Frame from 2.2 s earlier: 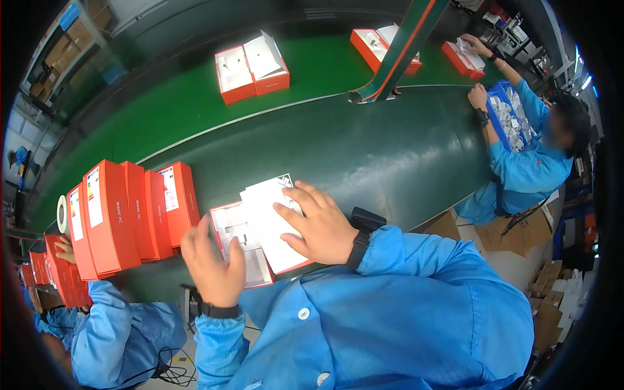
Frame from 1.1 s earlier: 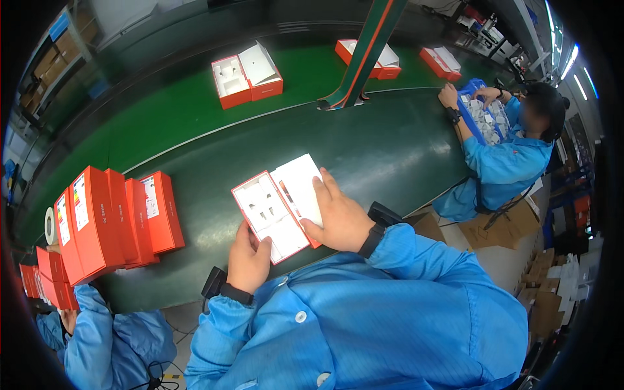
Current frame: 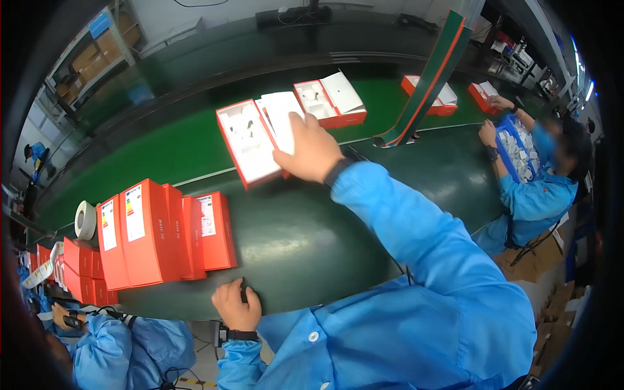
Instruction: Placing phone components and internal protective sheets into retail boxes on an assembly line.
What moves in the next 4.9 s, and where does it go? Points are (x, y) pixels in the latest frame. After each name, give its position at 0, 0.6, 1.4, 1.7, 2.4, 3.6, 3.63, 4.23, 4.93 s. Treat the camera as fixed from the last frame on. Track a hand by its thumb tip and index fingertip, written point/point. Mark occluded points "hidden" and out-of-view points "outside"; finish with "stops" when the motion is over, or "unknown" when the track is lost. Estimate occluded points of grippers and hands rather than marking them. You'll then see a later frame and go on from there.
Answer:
open orange phone box with white flap: (261, 136) (214, 129) (215, 122) stops
orange box base with white flap: (215, 230) (215, 230) (210, 236) (210, 237) (212, 229) (312, 240) (314, 239) (316, 233) (290, 239)
orange printed phone box lid: (215, 230) (215, 230) (210, 236) (210, 237) (212, 228) (312, 242) (313, 240) (315, 236) (344, 210)
left hand: (250, 292)/(244, 281) (255, 300)/(247, 289) (248, 294)/(240, 284) (231, 296)/(219, 284) (220, 246)/(207, 219) (294, 245)/(293, 231) (294, 245)/(294, 230) (303, 233)/(307, 222) (267, 245)/(279, 224)
right hand: (281, 153)/(296, 120) (206, 134)/(221, 113) (215, 228)/(208, 201) (223, 222)/(218, 200) (291, 249)/(278, 246) (317, 240)/(313, 207) (317, 240)/(313, 207) (320, 236)/(319, 200) (349, 215)/(353, 178)

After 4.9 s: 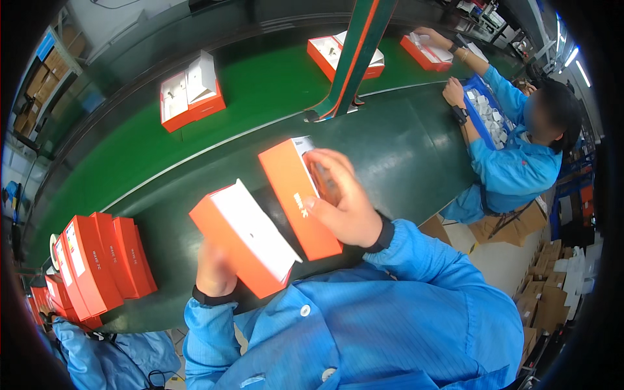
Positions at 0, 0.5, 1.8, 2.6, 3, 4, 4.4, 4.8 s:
orange box base with white flap: (244, 240) (248, 245) (290, 204) (143, 130) (133, 129) stops
orange printed phone box lid: (300, 198) (322, 188) (318, 175) (159, 115) (154, 122) stops
orange box base with white flap: (92, 263) (92, 263) (92, 263) (92, 263) (92, 263) (88, 265) (91, 267) (142, 271)
orange printed phone box lid: (92, 263) (92, 263) (92, 263) (92, 263) (92, 263) (87, 266) (90, 268) (136, 276)
left hand: (220, 249)/(233, 219) (223, 252)/(244, 223) (273, 238)/(255, 213) (216, 296)/(204, 287) (215, 298)/(206, 289) (197, 289)/(190, 284) (195, 289)/(187, 281) (159, 289)/(168, 279)
right hand: (307, 203)/(307, 158) (279, 266)/(271, 223) (319, 219)/(324, 172) (149, 131)/(165, 101) (143, 117)/(163, 97) (101, 267)/(118, 240) (107, 275)/(118, 240) (174, 275)/(173, 236)

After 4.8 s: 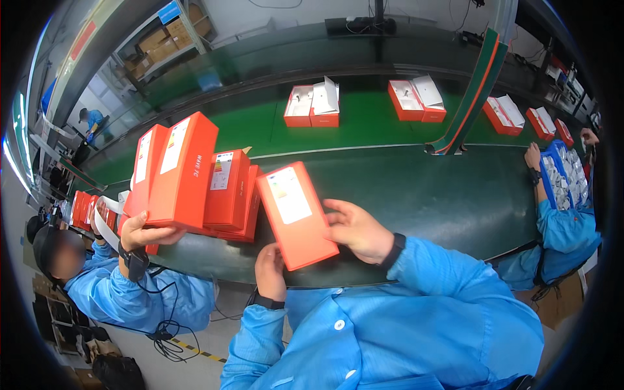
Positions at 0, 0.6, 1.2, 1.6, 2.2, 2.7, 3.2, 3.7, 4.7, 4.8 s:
orange box base with white flap: (297, 215) (321, 240) (315, 239) (316, 239) (275, 232) (281, 234) (280, 244) (283, 230) (292, 214) (295, 214)
orange printed phone box lid: (297, 215) (321, 240) (310, 240) (308, 239) (286, 230) (298, 195) (298, 195) (298, 195) (306, 186) (310, 188)
left hand: (274, 248)/(285, 242) (307, 252)/(312, 234) (306, 254)/(313, 237) (306, 253)/(317, 234) (277, 251)/(289, 229) (261, 247)/(287, 235) (271, 253)/(295, 241) (267, 236)/(296, 232) (278, 226)/(286, 214) (282, 227)/(284, 212)
right hand: (321, 233)/(322, 203) (326, 254)/(329, 216) (327, 246)/(331, 217) (325, 247)/(334, 218) (311, 240)/(322, 207) (311, 236)/(324, 204) (309, 253)/(305, 221) (313, 235)/(319, 215) (322, 227)/(333, 193) (321, 231)/(338, 194)

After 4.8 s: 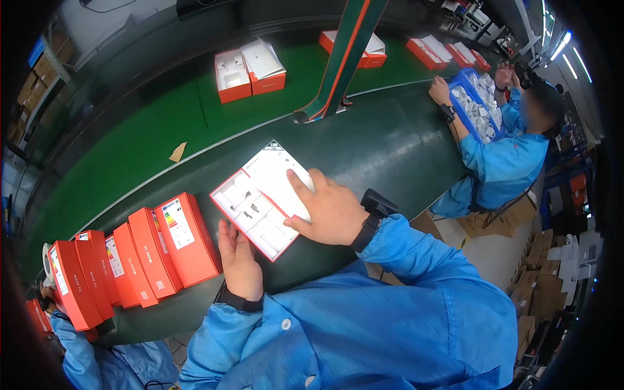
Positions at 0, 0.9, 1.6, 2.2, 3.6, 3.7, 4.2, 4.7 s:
orange box base with white flap: (255, 214) (247, 202) (256, 200) (250, 193) (182, 115) (183, 114) (194, 107) (185, 110)
orange printed phone box lid: (281, 175) (265, 172) (259, 170) (256, 163) (201, 95) (201, 94) (214, 87) (213, 93)
left hand: (241, 236)/(232, 217) (181, 160)/(185, 149) (208, 145)/(209, 142) (193, 136)/(196, 135) (133, 327)/(140, 326) (131, 327)/(138, 325) (133, 325)/(137, 320) (133, 321)/(140, 320)
right hand: (292, 221)/(294, 173) (284, 208)/(292, 165) (283, 195)/(284, 150) (278, 186)/(276, 143) (201, 119)/(217, 89) (201, 115)/(220, 86) (209, 105)/(224, 78) (169, 191)/(163, 157)

